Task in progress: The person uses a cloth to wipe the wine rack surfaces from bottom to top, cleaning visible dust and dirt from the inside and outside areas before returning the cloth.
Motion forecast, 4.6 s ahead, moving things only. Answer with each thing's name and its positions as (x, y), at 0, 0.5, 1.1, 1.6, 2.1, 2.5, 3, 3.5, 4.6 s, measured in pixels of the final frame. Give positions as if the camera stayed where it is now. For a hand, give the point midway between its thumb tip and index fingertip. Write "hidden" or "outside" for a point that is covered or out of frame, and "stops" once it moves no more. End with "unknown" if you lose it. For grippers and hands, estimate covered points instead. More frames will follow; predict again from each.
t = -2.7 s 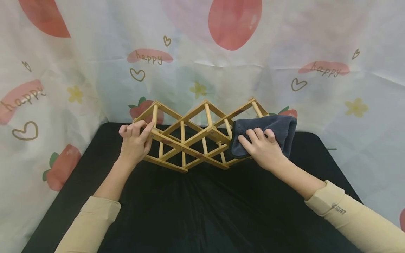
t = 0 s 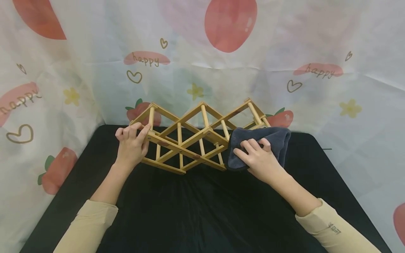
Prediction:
dark blue cloth: (259, 145) (254, 135) (255, 134) (276, 127) (261, 143) (266, 140) (253, 145) (255, 146) (222, 164)
right hand: (248, 154) (244, 143) (246, 136) (263, 129) (249, 145) (255, 145) (246, 148) (247, 150) (215, 167)

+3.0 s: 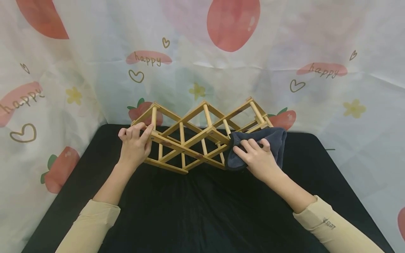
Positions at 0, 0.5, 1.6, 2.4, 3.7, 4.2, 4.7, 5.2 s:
dark blue cloth: (256, 145) (258, 146) (224, 164) (210, 156) (202, 162) (213, 166) (208, 163) (212, 165)
left hand: (159, 129) (159, 129) (153, 135) stops
right hand: (248, 148) (250, 150) (217, 167) (201, 156) (194, 162) (207, 166) stops

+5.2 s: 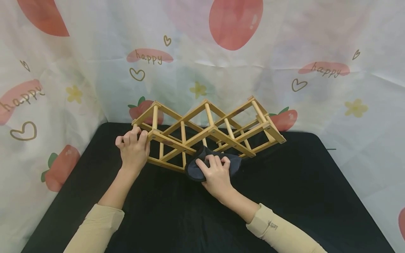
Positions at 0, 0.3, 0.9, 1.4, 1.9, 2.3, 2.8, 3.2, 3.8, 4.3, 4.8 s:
dark blue cloth: (213, 164) (200, 162) (179, 149) (173, 142) (173, 143) (190, 152) (174, 149) (184, 152) (170, 146) (192, 154) (174, 147)
right hand: (205, 165) (192, 164) (171, 151) (164, 144) (164, 143) (182, 151) (167, 149) (178, 154) (164, 148) (184, 156) (167, 149)

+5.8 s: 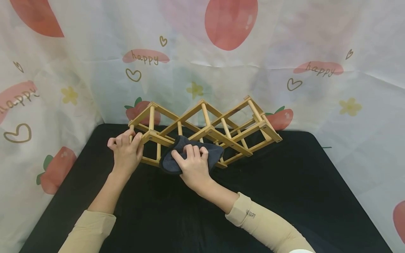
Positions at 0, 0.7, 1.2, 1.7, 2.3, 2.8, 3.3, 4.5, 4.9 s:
dark blue cloth: (190, 154) (225, 145) (250, 116) (251, 108) (250, 104) (248, 104) stops
right hand: (184, 156) (215, 145) (237, 116) (238, 112) (237, 114) (237, 116) (236, 115) (234, 116) (232, 117)

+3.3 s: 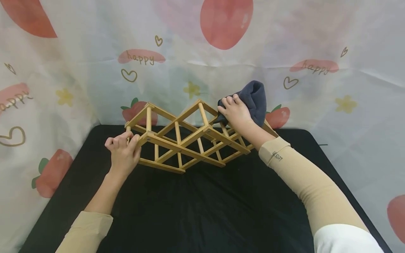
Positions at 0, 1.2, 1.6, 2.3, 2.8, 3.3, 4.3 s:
dark blue cloth: (244, 104) (243, 105) (243, 104) (253, 93) (236, 102) (243, 98) (238, 102)
right hand: (233, 115) (231, 115) (229, 116) (237, 102) (223, 113) (231, 107) (226, 111)

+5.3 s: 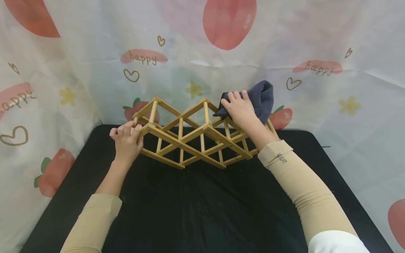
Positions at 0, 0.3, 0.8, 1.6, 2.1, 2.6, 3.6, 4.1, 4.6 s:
dark blue cloth: (248, 102) (243, 104) (252, 99) (288, 104) (324, 136) (314, 167) (283, 186) stops
right hand: (235, 109) (232, 111) (239, 105) (271, 109) (308, 139) (303, 169) (273, 188) stops

